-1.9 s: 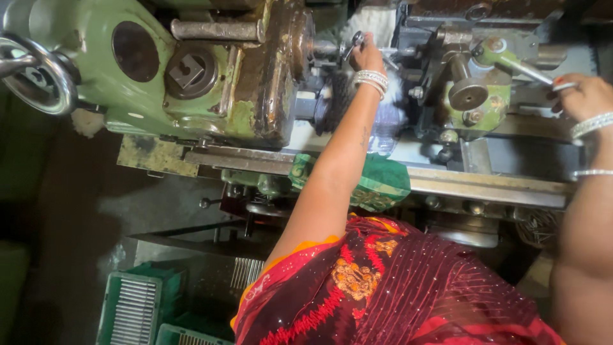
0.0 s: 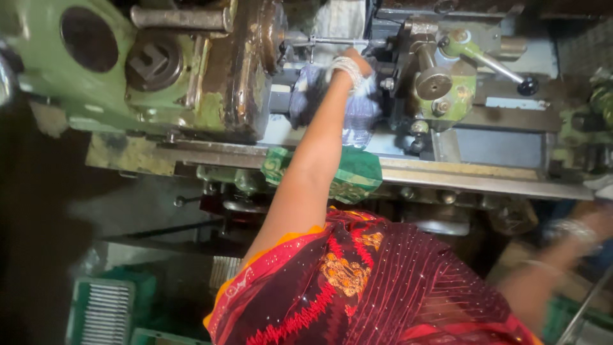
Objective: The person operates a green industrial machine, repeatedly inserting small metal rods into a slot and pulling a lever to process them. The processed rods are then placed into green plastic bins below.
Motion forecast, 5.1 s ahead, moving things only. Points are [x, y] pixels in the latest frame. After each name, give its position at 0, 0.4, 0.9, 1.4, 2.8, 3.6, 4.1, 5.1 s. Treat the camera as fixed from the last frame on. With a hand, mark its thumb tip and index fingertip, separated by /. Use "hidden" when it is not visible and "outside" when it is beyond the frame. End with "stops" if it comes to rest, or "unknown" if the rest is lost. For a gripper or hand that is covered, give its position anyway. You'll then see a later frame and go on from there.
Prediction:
steel rod: hidden [332, 54] [220, 218] hidden hidden hidden hidden hidden
small metal drive clamp: hidden hidden [201, 215] [227, 234] hidden hidden hidden [202, 250]
left hand: [371, 63]/[359, 56] [340, 68]/[319, 41] [201, 209]/[191, 212] [228, 240]/[208, 233] outside outside outside [201, 261]/[198, 244]

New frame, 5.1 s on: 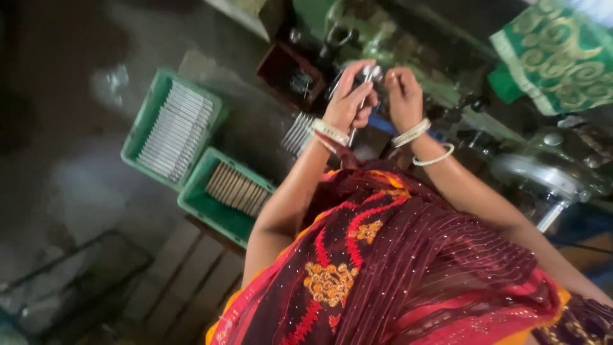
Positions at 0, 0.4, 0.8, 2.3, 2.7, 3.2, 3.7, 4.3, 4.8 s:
steel rod: [360, 107] [360, 89] [368, 80] outside outside outside outside outside outside
small metal drive clamp: [371, 73] [368, 67] [365, 71] outside outside outside outside outside outside
small metal key wrench: hidden [385, 73] [381, 74] outside outside outside stops
left hand: [370, 84]/[370, 63] [371, 76]/[371, 60] [393, 76]/[382, 62] outside outside outside outside outside outside
right hand: [392, 75]/[389, 78] [390, 72]/[387, 73] [384, 72]/[378, 74] outside outside outside outside outside outside

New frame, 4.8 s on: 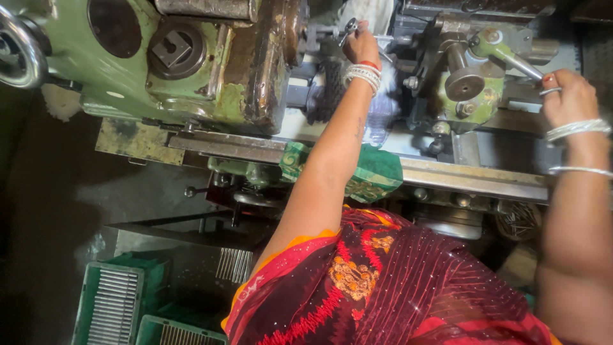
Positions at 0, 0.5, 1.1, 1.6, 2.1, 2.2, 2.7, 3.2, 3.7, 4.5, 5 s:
steel rod: [374, 37] [373, 41] [369, 50] [374, 49] [282, 97] [262, 107] [159, 160] [199, 258] [173, 297] [203, 284] hidden
steel rod: [374, 46] [356, 30] [368, 36] [366, 36] [364, 33] [364, 33] [364, 33] hidden hidden hidden hidden
small metal drive clamp: [351, 27] [345, 30] [339, 32] [336, 32] [336, 31] [336, 31] [336, 31] hidden hidden hidden hidden
small metal drive clamp: [336, 34] hidden hidden hidden hidden hidden [161, 145] [233, 223] [218, 258] hidden hidden
silver handwheel with handle: [448, 225] [448, 225] [448, 225] [448, 225] [448, 225] [448, 225] [433, 222] [423, 237] stops
small metal key wrench: [551, 91] [545, 92] [563, 79] [550, 105] hidden hidden hidden [244, 219] [221, 263] hidden hidden
left hand: [361, 10]/[365, 18] [354, 9]/[356, 19] [338, 3]/[350, 8] [339, 1]/[350, 2] [402, 56]/[387, 45] [403, 58]/[392, 41] [177, 151]/[168, 141] [226, 233]/[215, 228] [214, 258]/[203, 251] [221, 276]/[220, 264] [231, 269]/[234, 264]
right hand: [553, 80]/[549, 86] [556, 90]/[552, 91] [566, 74]/[555, 78] [561, 92]/[557, 87] unknown

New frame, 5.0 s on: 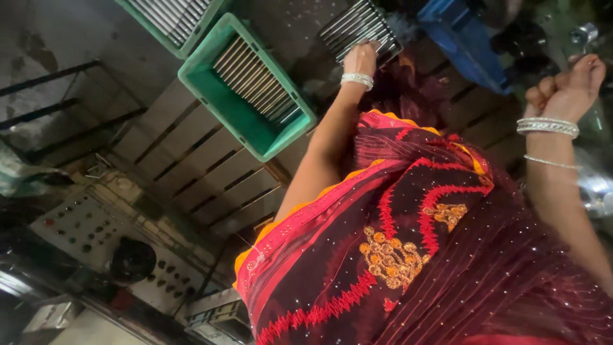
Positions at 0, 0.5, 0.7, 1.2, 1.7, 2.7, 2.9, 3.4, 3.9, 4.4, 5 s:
steel rod: hidden hidden hidden hidden [278, 72] [471, 6] outside outside outside outside outside
small metal key wrench: hidden hidden hidden hidden hidden hidden hidden hidden [552, 34] outside outside
right hand: [592, 60]/[579, 63] [562, 53]/[549, 59] [558, 44]/[544, 51] outside outside/[531, 3] outside outside outside/[482, 3] [542, 27]/[527, 38] outside outside

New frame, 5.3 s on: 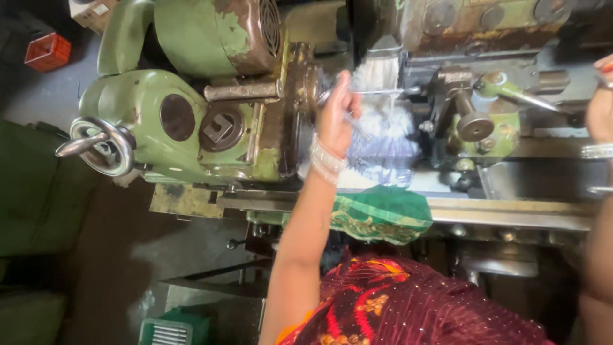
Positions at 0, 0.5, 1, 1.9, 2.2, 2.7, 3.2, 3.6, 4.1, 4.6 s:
steel rod: [374, 92] [374, 92] [374, 92] [374, 92] [389, 108] [386, 106] [369, 112] [353, 118] [224, 323] outside
steel rod: [347, 117] [392, 99] [392, 95] [389, 102] [384, 96] [385, 94] [385, 93] [385, 93] hidden hidden
small metal drive clamp: [351, 93] [351, 93] [351, 93] hidden hidden hidden hidden hidden [208, 301] [206, 340]
small metal drive clamp: [325, 97] [374, 88] [369, 83] [364, 92] [361, 93] [357, 94] [359, 95] [359, 95] hidden hidden
green and steel lever with black knob: [527, 99] [534, 96] [537, 97] [549, 94] [549, 92] [541, 102] [553, 102] [553, 102] hidden hidden
small metal key wrench: [604, 82] [574, 111] [579, 116] [586, 109] [591, 106] hidden hidden hidden [348, 187] hidden
left hand: [345, 80]/[349, 102] [379, 77]/[378, 85] [373, 72]/[373, 81] [365, 75]/[372, 82] [360, 75]/[366, 81] [356, 71]/[363, 72] [409, 91]/[398, 89] [367, 126]/[346, 112] [204, 307]/[209, 302] outside
right hand: [596, 76]/[587, 80] [580, 102]/[574, 105] [583, 110]/[578, 115] [592, 115]/[587, 108] [594, 104]/[581, 100] [579, 134]/[576, 123] outside [605, 239]/[609, 226] [336, 178]/[337, 164] unknown

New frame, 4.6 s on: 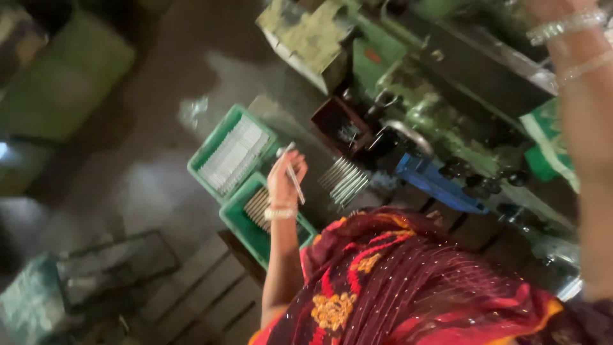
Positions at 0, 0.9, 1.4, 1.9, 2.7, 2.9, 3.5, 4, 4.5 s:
steel rod: [294, 178] [365, 140] [295, 151] [296, 179] [375, 191] [383, 209] [408, 214] [400, 196] [424, 169]
small metal drive clamp: [285, 151] [358, 105] [273, 132] [278, 159] [360, 165] [363, 183] [385, 189] [394, 178] [423, 164]
silver handwheel with handle: outside outside outside [607, 281] [586, 283] [585, 283] [588, 283] [607, 285] [606, 284]
left hand: [286, 155]/[294, 153] [351, 114]/[370, 115] [280, 130]/[287, 135] [289, 152]/[291, 159] [384, 161]/[380, 175] [388, 177]/[385, 190] [411, 183]/[410, 197] [421, 174]/[411, 187] [443, 171]/[433, 161]

